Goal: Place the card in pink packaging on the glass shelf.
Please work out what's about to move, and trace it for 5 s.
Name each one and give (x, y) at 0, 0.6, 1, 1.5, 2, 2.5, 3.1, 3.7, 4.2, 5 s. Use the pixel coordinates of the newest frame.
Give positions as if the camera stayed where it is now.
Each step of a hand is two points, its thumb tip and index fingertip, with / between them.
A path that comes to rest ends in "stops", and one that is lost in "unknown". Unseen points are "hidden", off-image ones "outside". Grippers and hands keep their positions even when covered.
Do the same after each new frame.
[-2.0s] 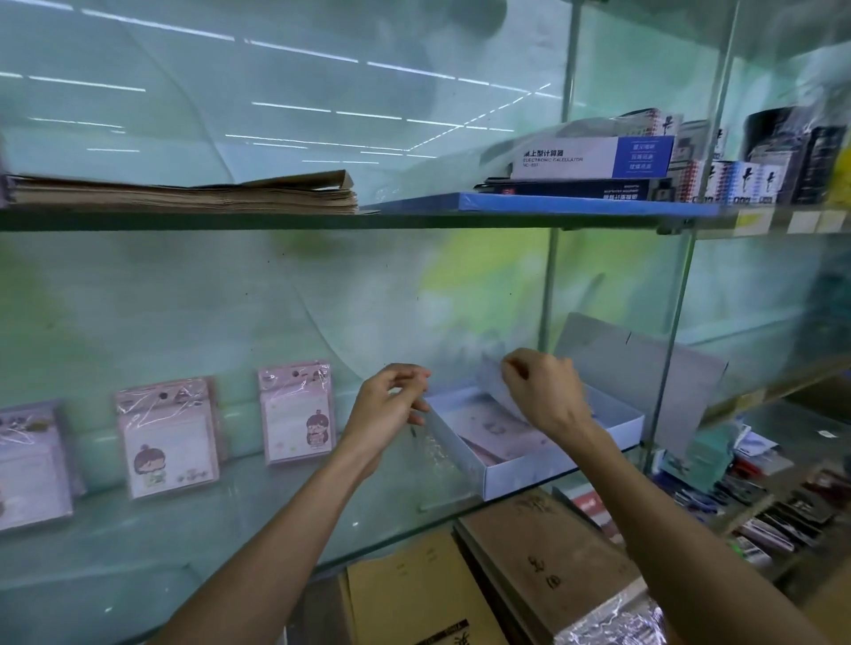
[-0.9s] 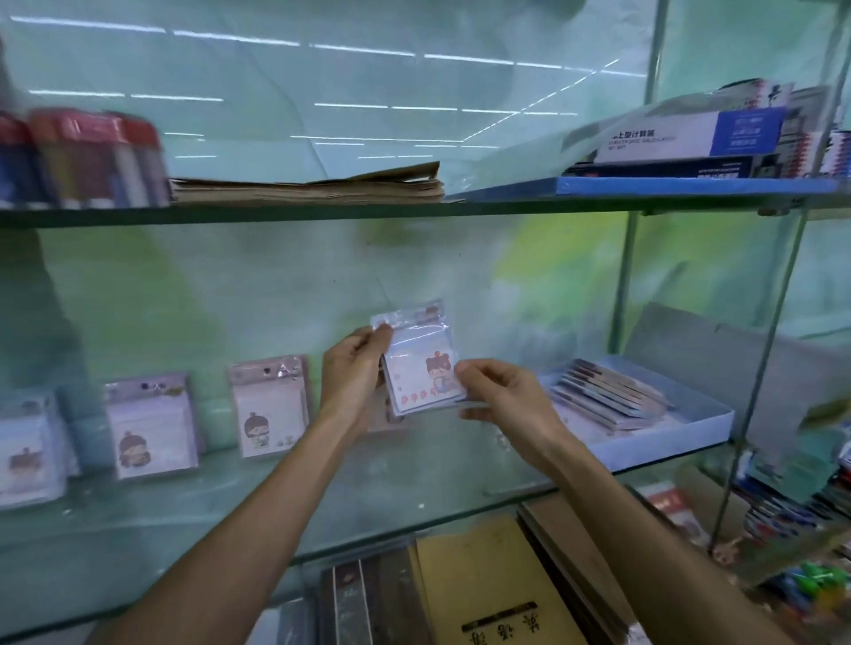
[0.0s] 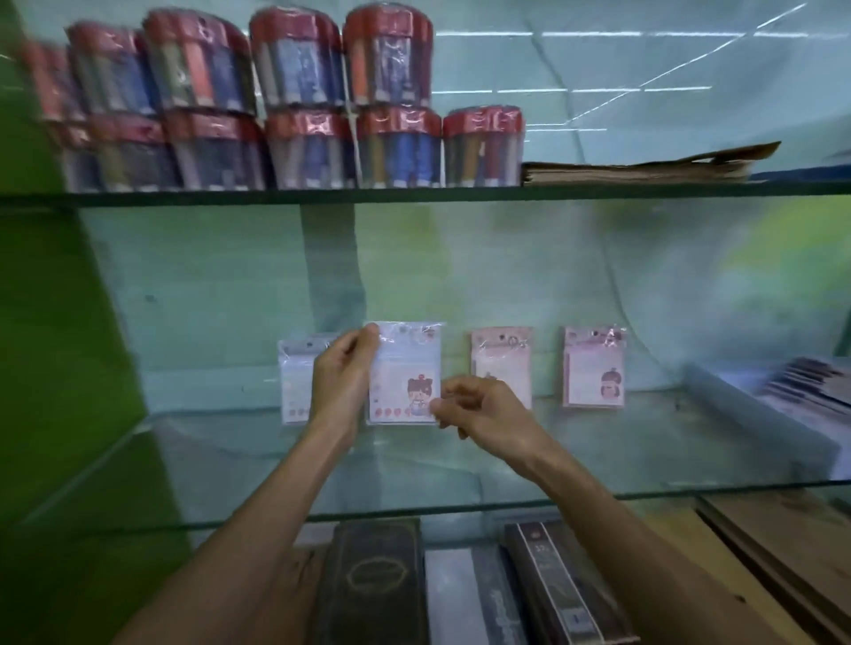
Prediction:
blue cartoon memo card pack: (404, 372) (310, 382) stops
pink cartoon memo card pack: hidden hidden hidden hidden hidden outside (837, 330) (726, 343) (638, 347) (600, 368)
left hand: (375, 325)/(387, 343) (260, 369)/(260, 360) (291, 392)/(298, 394) (433, 384)/(444, 394) (611, 386)/(623, 397) (780, 382)/(788, 390) (755, 357)/(755, 357) (691, 326)/(697, 329) (613, 329)/(615, 325) (583, 377)/(587, 374)
right hand: (432, 405)/(437, 403) (333, 414)/(337, 419) (347, 393)/(351, 392) (496, 386)/(495, 400) (716, 344)/(716, 360) outside outside (773, 362)/(755, 367) (670, 368)/(669, 363) (616, 393)/(628, 382)

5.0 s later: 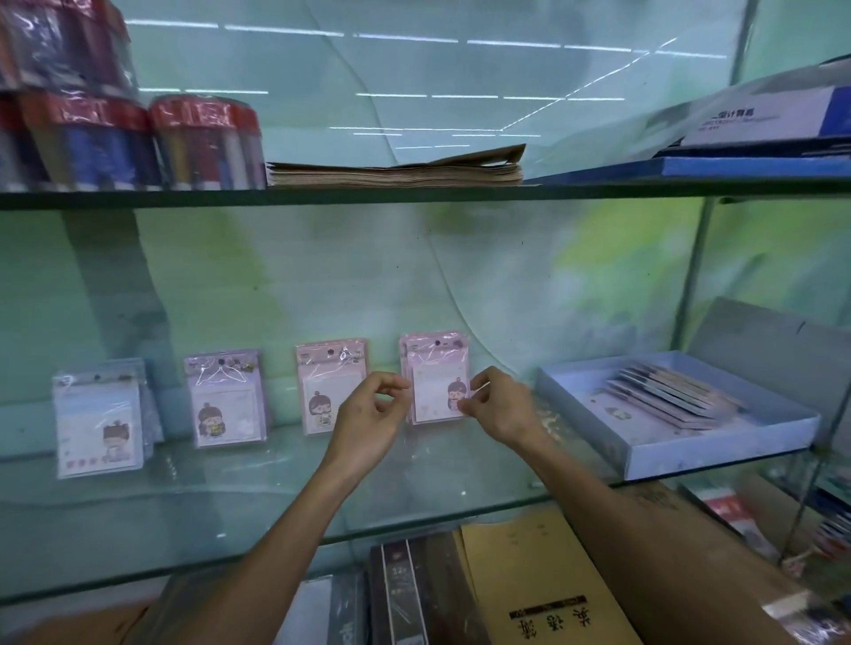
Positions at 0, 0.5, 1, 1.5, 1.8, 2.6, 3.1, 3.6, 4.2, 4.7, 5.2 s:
pink cartoon memo card pack: hidden hidden (679, 382) (651, 334) (583, 335) (394, 350) (434, 377) (437, 383) stops
peach-pink cartoon memo card pack: hidden hidden hidden hidden hidden hidden hidden hidden hidden (658, 374) (585, 318)
left hand: (408, 391)/(411, 388) (518, 402)/(525, 403) (627, 400)/(636, 402) (575, 356)/(576, 351) (545, 337)/(549, 344) (364, 331)/(369, 342) (406, 368)/(409, 364) (412, 407)/(419, 407) (522, 405)/(529, 407) (591, 401)/(599, 402) (548, 365)/(549, 368)
right hand: (458, 403)/(472, 390) (593, 357)/(593, 362) (679, 390)/(695, 393) (695, 333)/(692, 354) (626, 340)/(611, 343) (462, 375)/(452, 380) (465, 391)/(467, 386) (459, 401)/(472, 396) (643, 354)/(652, 346) (686, 371)/(683, 383) (624, 331)/(619, 334)

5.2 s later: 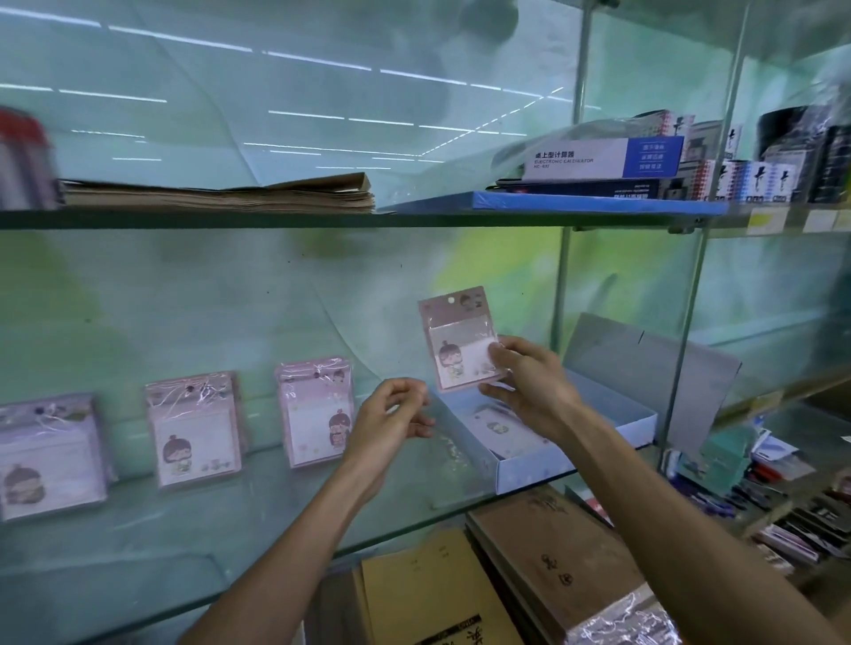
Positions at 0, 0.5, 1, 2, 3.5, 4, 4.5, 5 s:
peach-pink cartoon memo card pack: (460, 338) (318, 374) (208, 418) (193, 429) (193, 429) (193, 429) hidden hidden
peach-pink cartoon memo card pack: hidden hidden hidden hidden (446, 346) (315, 387) (198, 415) (188, 436)
left hand: (421, 387)/(424, 389) (286, 396)/(290, 394) (152, 444)/(156, 445) (233, 440)/(245, 436) (386, 359)/(386, 348) (286, 349)/(292, 363) (168, 370)/(178, 381) (82, 434)/(92, 421)
right hand: (490, 350)/(484, 353) (359, 385)/(351, 385) (219, 375)/(217, 366) (299, 360)/(295, 355) (481, 358)/(467, 363) (352, 408)/(342, 414) (242, 448)/(246, 442) (233, 465)/(236, 469)

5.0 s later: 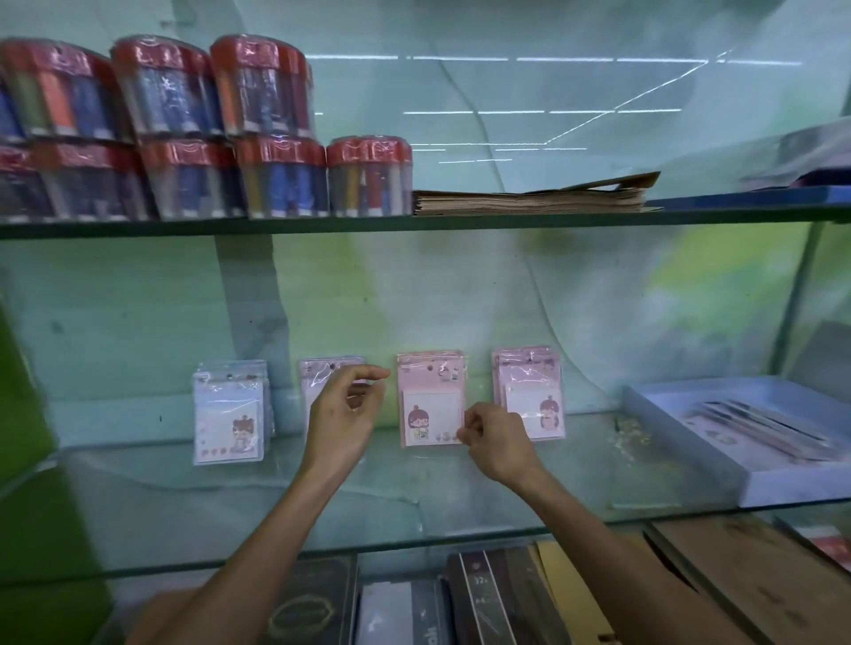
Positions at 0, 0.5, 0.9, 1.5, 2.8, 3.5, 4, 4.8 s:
pink cartoon memo card pack: hidden hidden hidden (749, 422) (512, 375) (541, 393) (531, 397) (530, 401)
left hand: (378, 387)/(388, 378) (419, 401)/(430, 396) (570, 416)/(580, 412) (678, 408)/(687, 404) (506, 381)/(505, 364) (509, 402)/(504, 391) (534, 424)/(534, 411) (688, 401)/(698, 398)
right hand: (463, 430)/(466, 434) (478, 415)/(482, 415) (649, 390)/(641, 395) (744, 416)/(769, 410) (579, 363)/(562, 367) (569, 354)/(565, 351) (561, 360)/(566, 349) (715, 416)/(739, 415)

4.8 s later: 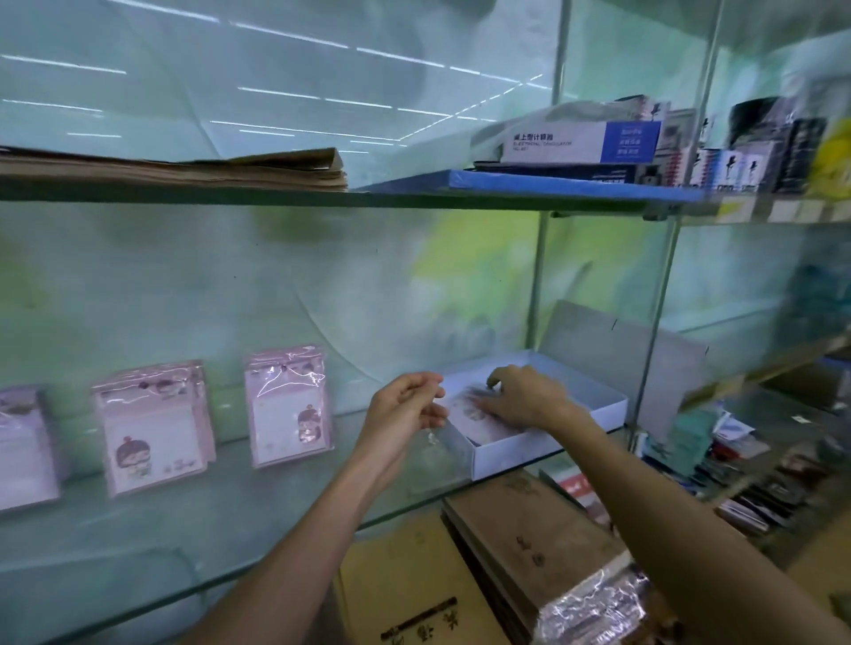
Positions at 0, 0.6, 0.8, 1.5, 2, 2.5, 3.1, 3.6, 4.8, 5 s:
blue cartoon memo card pack: (497, 406) (466, 334) (428, 346) (170, 402) outside outside outside stops
lilac cartoon memo card pack: hidden hidden hidden hidden hidden hidden hidden hidden (442, 338) (412, 356)
left hand: (434, 388)/(442, 383) (399, 379)/(404, 375) (383, 377)/(385, 373) (91, 443)/(94, 432) outside outside outside (306, 410)/(320, 413) (372, 351)/(377, 347) (366, 334)/(371, 337)
right hand: (469, 395)/(493, 391) (478, 316)/(470, 321) (437, 324)/(430, 330) (173, 345)/(170, 350) outside outside outside (396, 361)/(396, 356) (465, 330)/(450, 335) (433, 342)/(417, 349)

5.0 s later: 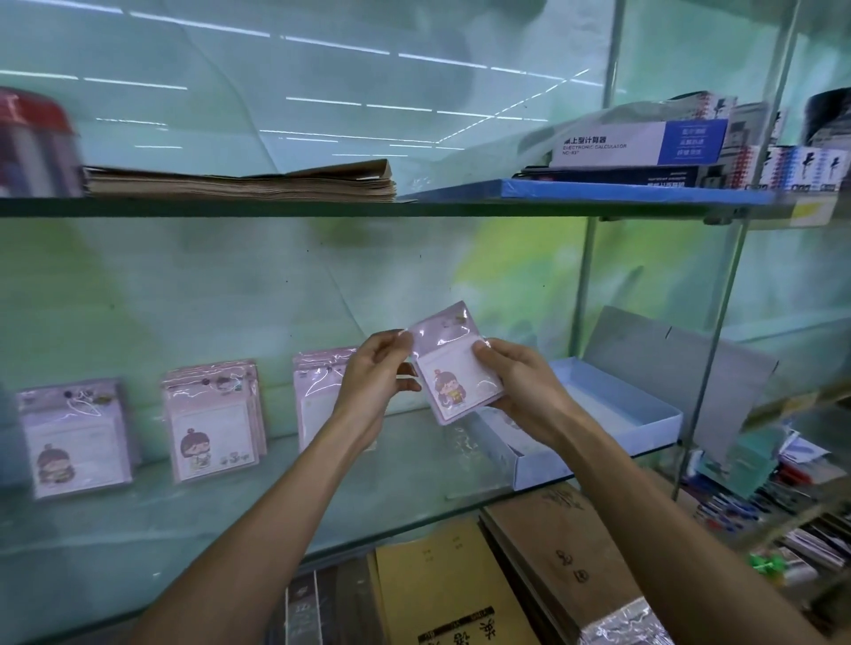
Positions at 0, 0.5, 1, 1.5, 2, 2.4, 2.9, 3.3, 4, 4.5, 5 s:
lilac cartoon memo card pack: (453, 362) (367, 365) (217, 414) (52, 447) (65, 445) stops
lilac cartoon memo card pack: hidden hidden hidden hidden hidden hidden hidden (537, 428) (496, 343) (355, 375) (160, 420)
left hand: (409, 339)/(414, 341) (324, 334)/(328, 329) (163, 366)/(170, 372) outside outside (81, 434)/(85, 428) (367, 410)/(376, 403) (441, 411)/(449, 406) (417, 401)/(426, 397) (333, 403)/(342, 403) (121, 453)/(130, 444)
right hand: (475, 348)/(459, 355) (418, 362)/(404, 368) (240, 435)/(245, 428) (84, 462)/(92, 453) (98, 456)/(116, 439) (196, 401)/(200, 392) (459, 375)/(458, 376) (503, 413)/(526, 394) (521, 317)/(504, 322) (392, 339)/(381, 344) (181, 372)/(181, 379)

